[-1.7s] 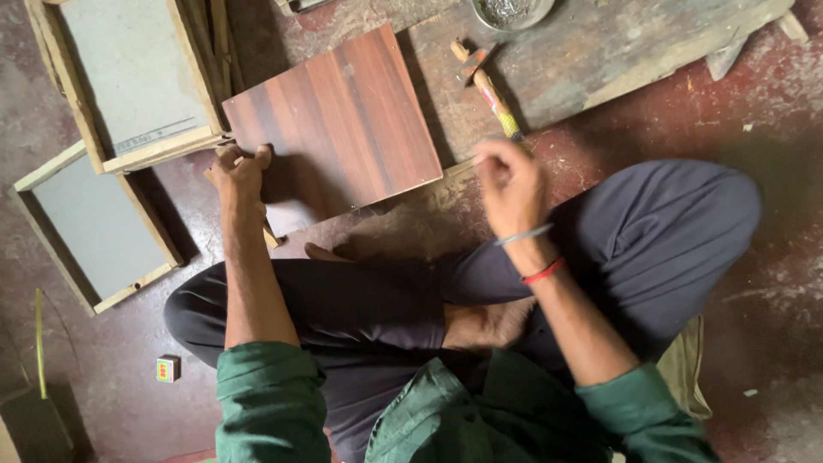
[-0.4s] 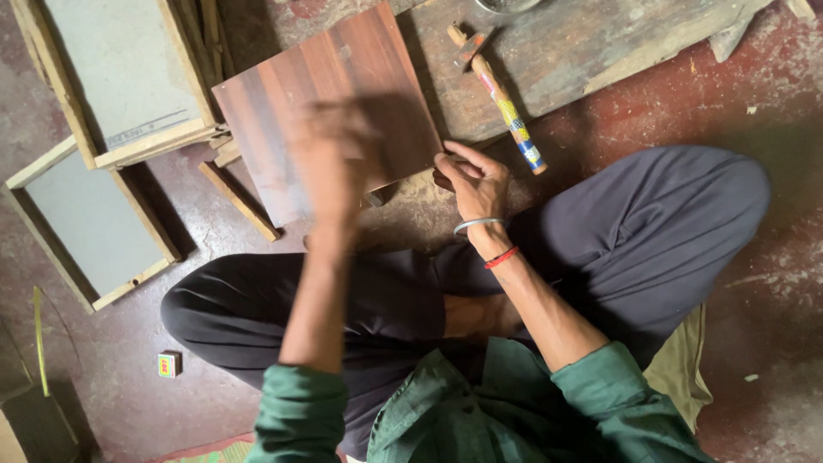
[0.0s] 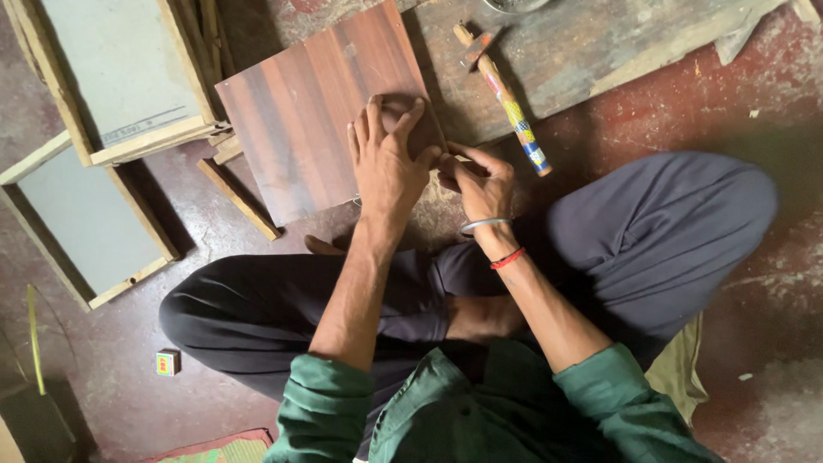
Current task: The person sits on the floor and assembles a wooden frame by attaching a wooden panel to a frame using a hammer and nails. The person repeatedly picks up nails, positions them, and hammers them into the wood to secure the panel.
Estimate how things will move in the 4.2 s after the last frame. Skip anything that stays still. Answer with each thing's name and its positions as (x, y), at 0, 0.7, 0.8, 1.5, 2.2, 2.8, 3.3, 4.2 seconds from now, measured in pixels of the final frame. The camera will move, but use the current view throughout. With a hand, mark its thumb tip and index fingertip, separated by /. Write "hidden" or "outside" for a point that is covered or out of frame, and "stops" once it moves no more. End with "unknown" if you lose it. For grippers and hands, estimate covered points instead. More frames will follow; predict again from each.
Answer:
left hand: (438, 156)/(420, 102) (434, 153)/(415, 99) (435, 154)/(415, 100) (432, 151)/(414, 101) (424, 144)/(410, 106) (431, 148)/(414, 106) (435, 149)/(420, 103) (434, 157)/(416, 105)
right hand: (449, 158)/(447, 144) outside outside unknown

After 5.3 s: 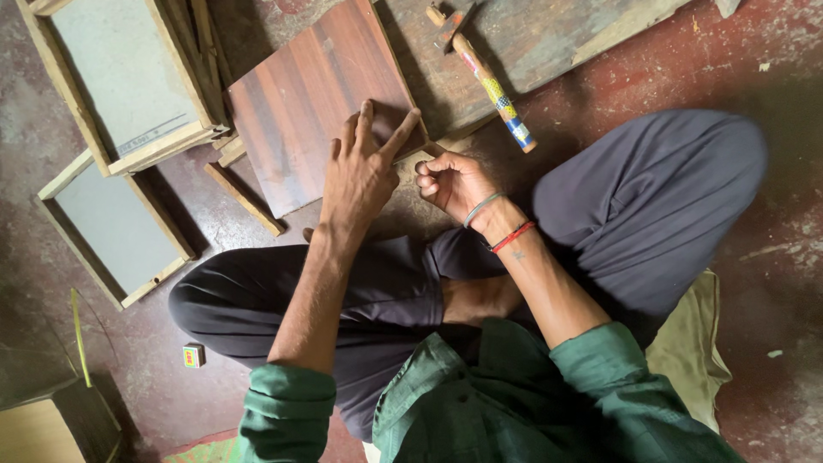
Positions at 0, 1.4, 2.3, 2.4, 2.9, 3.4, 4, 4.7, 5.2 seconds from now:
reddish-brown wooden panel: (328, 108) (308, 114) (324, 113) (324, 114) (321, 114) (319, 115) (321, 115) (310, 114) (307, 116)
left hand: (374, 167)/(413, 110) (393, 159)/(413, 115) (401, 159)/(409, 113) (401, 159)/(409, 113) (401, 159)/(408, 115) (389, 158)/(408, 117) (397, 158)/(409, 118) (397, 158)/(412, 113) (413, 139)/(408, 112)
right hand: (433, 163)/(425, 151) (431, 181)/(426, 123) (435, 165)/(422, 149) (436, 164)/(426, 151) (428, 173)/(429, 122) (426, 172)/(426, 118) (426, 173)/(426, 118) (429, 173)/(431, 116) (433, 111)/(424, 109)

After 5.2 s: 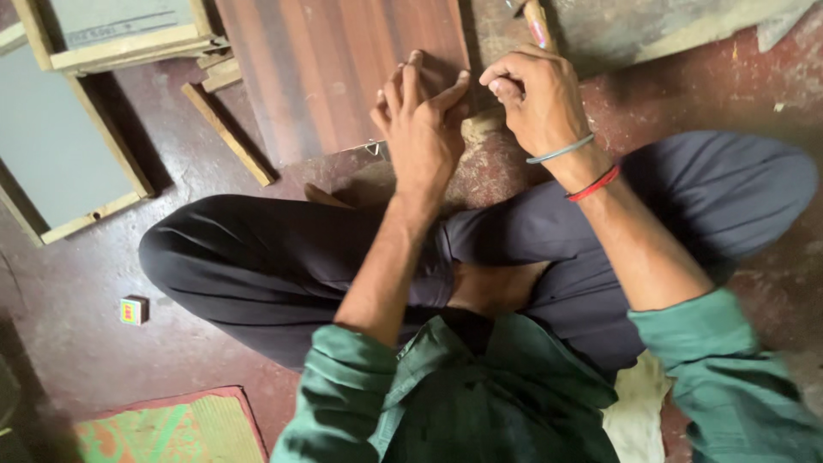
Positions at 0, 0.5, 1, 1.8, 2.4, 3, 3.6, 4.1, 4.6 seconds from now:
hammer with colourful handle: (538, 28) (538, 28) (538, 28) (538, 28) hidden hidden (510, 69) (495, 94) (513, 114)
small metal nail: (485, 82) (473, 82) (462, 83) (463, 89) stops
left hand: (459, 107)/(463, 76) (460, 113)/(447, 70) (464, 102)/(451, 79) (466, 104)/(455, 85) (466, 102)/(458, 91) (468, 99)/(460, 94) stops
right hand: (497, 81)/(489, 77) (476, 76)/(469, 42) (471, 72)/(465, 26) (473, 85)/(474, 35) (473, 82)/(481, 35) (498, 58)/(515, 28) (530, 83)/(539, 28) (511, 90)/(509, 63) (547, 66)/(537, 65)

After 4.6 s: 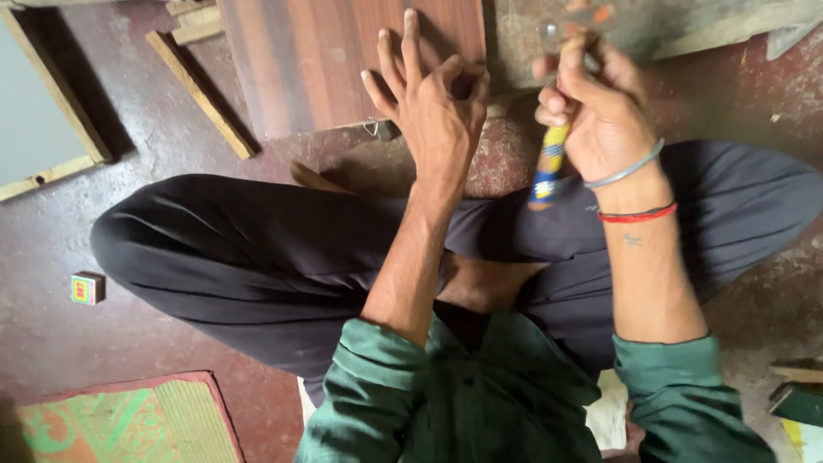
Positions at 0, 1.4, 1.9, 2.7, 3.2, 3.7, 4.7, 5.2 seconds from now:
reddish-brown wooden panel: (355, 26) (353, 31) (356, 33) (349, 36) (355, 34) (351, 41) (357, 45) (355, 49)
hammer with colourful handle: (563, 109) (534, 84) (534, 93) (536, 77) (534, 94) (569, 85) (529, 79) (554, 80)
left hand: (483, 84)/(471, 82) (482, 83)/(472, 80) (483, 82)/(471, 79) (479, 84)/(468, 77) (481, 82)/(467, 77) (478, 94)/(462, 67) (487, 87)/(438, 36) (486, 89)/(436, 39)
right hand: (575, 58)/(562, 55) (512, 72)/(518, 45) (507, 71)/(505, 46) (505, 70)/(505, 44) (508, 73)/(507, 49) (543, 76)/(552, 37) (507, 74)/(507, 58) (525, 75)/(521, 65)

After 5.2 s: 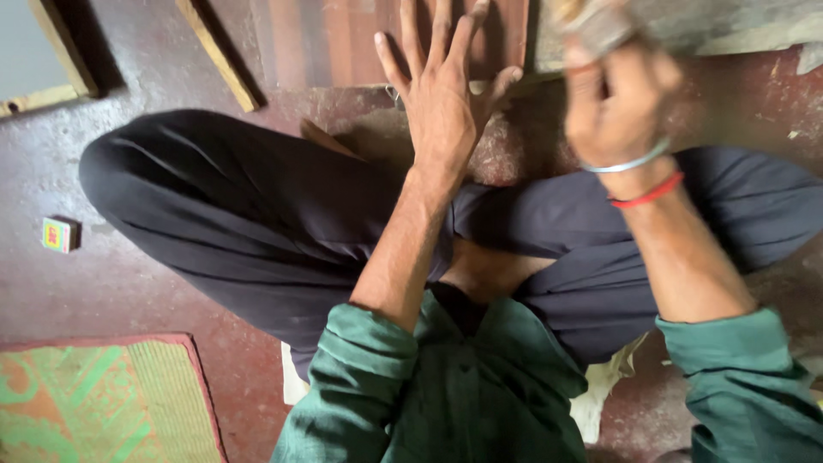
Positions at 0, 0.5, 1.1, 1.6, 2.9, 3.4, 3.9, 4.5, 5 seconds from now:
reddish-brown wooden panel: (388, 8) outside (391, 11) outside hidden hidden outside outside outside
hammer with colourful handle: (607, 62) (575, 68) (570, 72) (586, 88) outside hidden hidden outside outside
left hand: (521, 69)/(477, 7) (526, 67)/(478, 0) (523, 71)/(482, 3) (524, 88)/(490, 17) unknown
right hand: (576, 54)/(571, 43) (552, 53)/(547, 43) (550, 40)/(553, 44) (543, 50)/(564, 38) outside outside unknown

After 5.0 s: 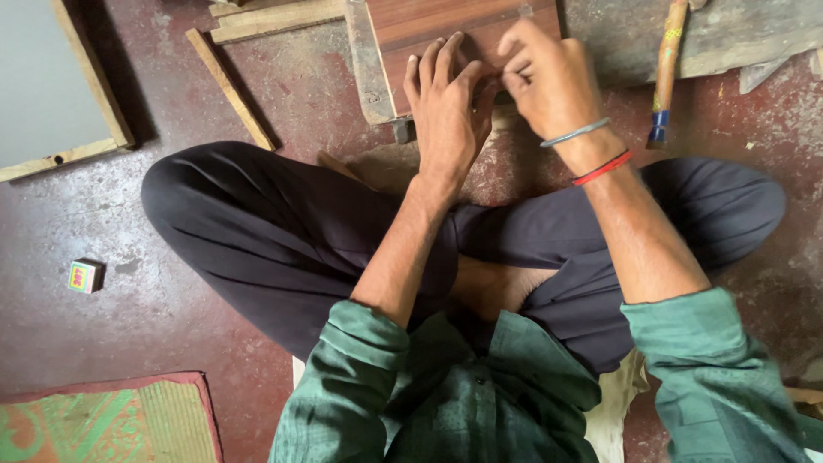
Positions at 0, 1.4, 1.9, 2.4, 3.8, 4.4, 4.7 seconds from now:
reddish-brown wooden panel: (463, 15) (453, 25) (453, 28) (450, 30) (452, 20) stops
hammer with colourful handle: (669, 58) (669, 58) (669, 58) (669, 58) hidden (599, 76) (596, 78)
small metal nail: (494, 75) (539, 65) stops
left hand: (488, 86)/(481, 72) (529, 79)/(525, 61) (532, 79)/(525, 67) (533, 82)/(525, 66) (537, 81)/(531, 72) stops
right hand: (512, 69)/(510, 50) (548, 63)/(566, 30) (542, 68)/(548, 62) (541, 71)/(547, 64) (690, 41)/(689, 34) (575, 69)/(595, 21) (575, 76)/(589, 32)

